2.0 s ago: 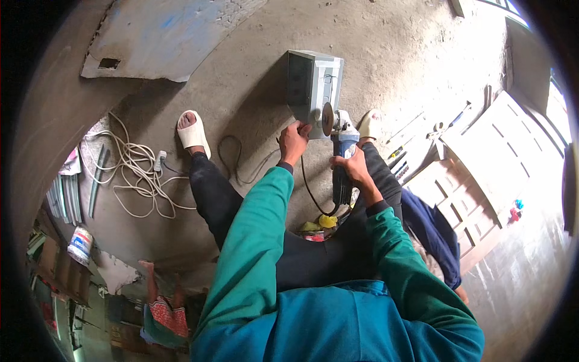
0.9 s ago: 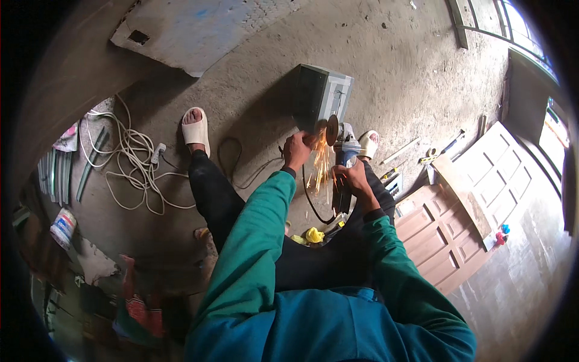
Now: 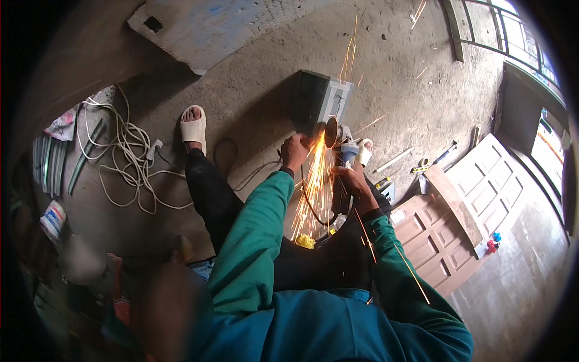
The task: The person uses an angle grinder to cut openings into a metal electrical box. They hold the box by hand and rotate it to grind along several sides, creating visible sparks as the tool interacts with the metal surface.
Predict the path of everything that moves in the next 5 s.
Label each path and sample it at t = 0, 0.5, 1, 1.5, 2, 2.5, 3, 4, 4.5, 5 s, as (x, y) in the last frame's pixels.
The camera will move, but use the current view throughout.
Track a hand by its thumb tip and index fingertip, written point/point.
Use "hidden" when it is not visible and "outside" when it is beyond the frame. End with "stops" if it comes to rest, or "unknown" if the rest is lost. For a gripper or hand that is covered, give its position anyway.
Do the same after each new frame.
right hand: (336, 165)/(338, 161) (342, 169)/(347, 162) (340, 167)/(345, 163) (342, 165)/(344, 154) (342, 163)/(345, 156) (344, 161)/(346, 164) (344, 172)/(346, 169) stops

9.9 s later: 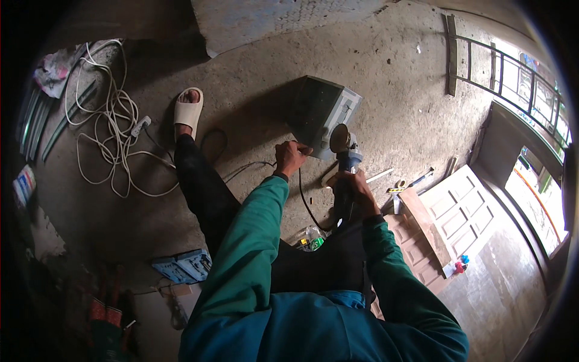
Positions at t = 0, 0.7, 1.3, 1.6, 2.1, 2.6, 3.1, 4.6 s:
blue corded angle grinder: (346, 167) (344, 164) hidden hidden hidden hidden (341, 180) (342, 168)
left hand: (311, 150)/(306, 150) (309, 149)/(302, 150) (303, 149)/(299, 150) (307, 147)/(303, 148) (309, 151)/(301, 151) (249, 125)/(253, 122) (203, 149)/(202, 148) (327, 83)/(328, 83)

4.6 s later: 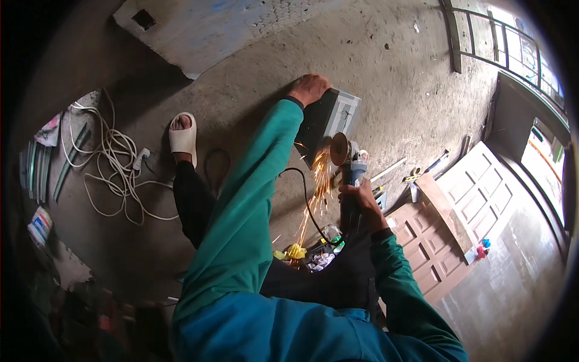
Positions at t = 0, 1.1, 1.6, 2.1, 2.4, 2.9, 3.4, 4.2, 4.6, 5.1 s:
grey metal electrical box: (327, 125) (332, 127) (328, 126) (330, 125) (327, 125) (329, 126) (328, 126) (345, 132) stops
blue corded angle grinder: (352, 177) (356, 176) (353, 175) (355, 173) (353, 175) (354, 174) (352, 178) (362, 204) (352, 205) (330, 208)
left hand: (326, 86)/(326, 86) (333, 85)/(332, 87) (327, 83)/(326, 85) (329, 83)/(328, 85) (326, 83)/(327, 85) (328, 83)/(327, 85) (326, 82)/(326, 83) (213, 209)/(203, 196) (231, 244)/(204, 227) (272, 188)/(270, 184)
right hand: (342, 190)/(344, 184) (348, 188)/(350, 178) (344, 187)/(347, 180) (348, 182)/(349, 180) (344, 188)/(344, 185) (345, 186)/(346, 185) (345, 189)/(347, 185) (350, 212)/(352, 207) (344, 213)/(345, 208) (326, 213)/(329, 205)

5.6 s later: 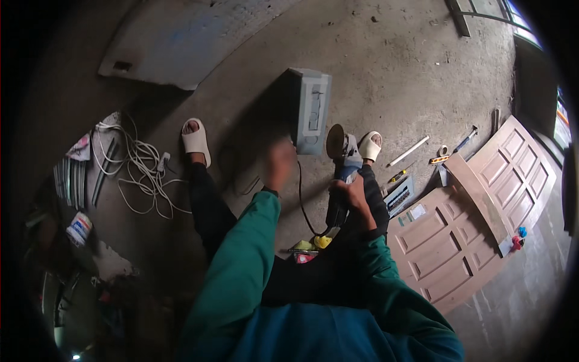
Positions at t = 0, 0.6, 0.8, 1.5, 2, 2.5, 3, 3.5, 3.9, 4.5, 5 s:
grey metal electrical box: (309, 110) (299, 109) (296, 109) (293, 108) (302, 106) (297, 107) (299, 105) (294, 109) (294, 109) (295, 109) (300, 107)
blue corded angle grinder: (346, 170) (330, 156) (329, 153) (333, 152) (339, 148) (332, 149) (336, 146) (342, 150) (332, 145) (335, 144) (340, 141)
left hand: (294, 149)/(290, 143) (297, 149)/(294, 146) (297, 148)/(294, 146) (299, 147)/(296, 146) (305, 145)/(300, 147) (300, 146)/(297, 148) (304, 143)/(302, 144) stops
right hand: (333, 183)/(338, 176) (318, 164)/(325, 160) (318, 163)/(326, 157) (322, 161)/(328, 155) (327, 157)/(330, 151) (321, 156)/(328, 151) (326, 158)/(332, 147) (335, 163)/(342, 156) (326, 156)/(332, 154) (326, 154)/(331, 155) (330, 151)/(336, 151)

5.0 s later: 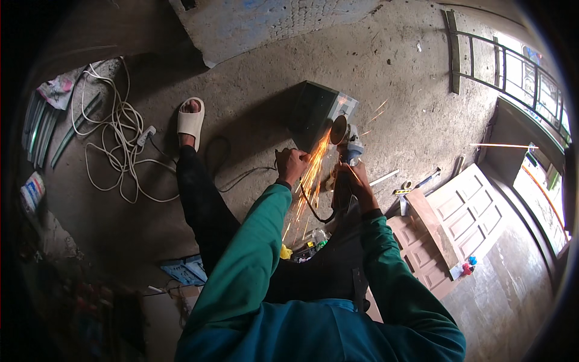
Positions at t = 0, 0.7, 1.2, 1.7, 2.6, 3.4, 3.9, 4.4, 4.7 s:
left hand: (310, 156)/(303, 155) (310, 155)/(304, 154) (309, 155)/(305, 155) (310, 156)/(306, 156) (301, 155)/(295, 153) (310, 156)/(306, 154) (315, 172)/(313, 170) (306, 158)/(301, 155) (311, 158)/(305, 155)

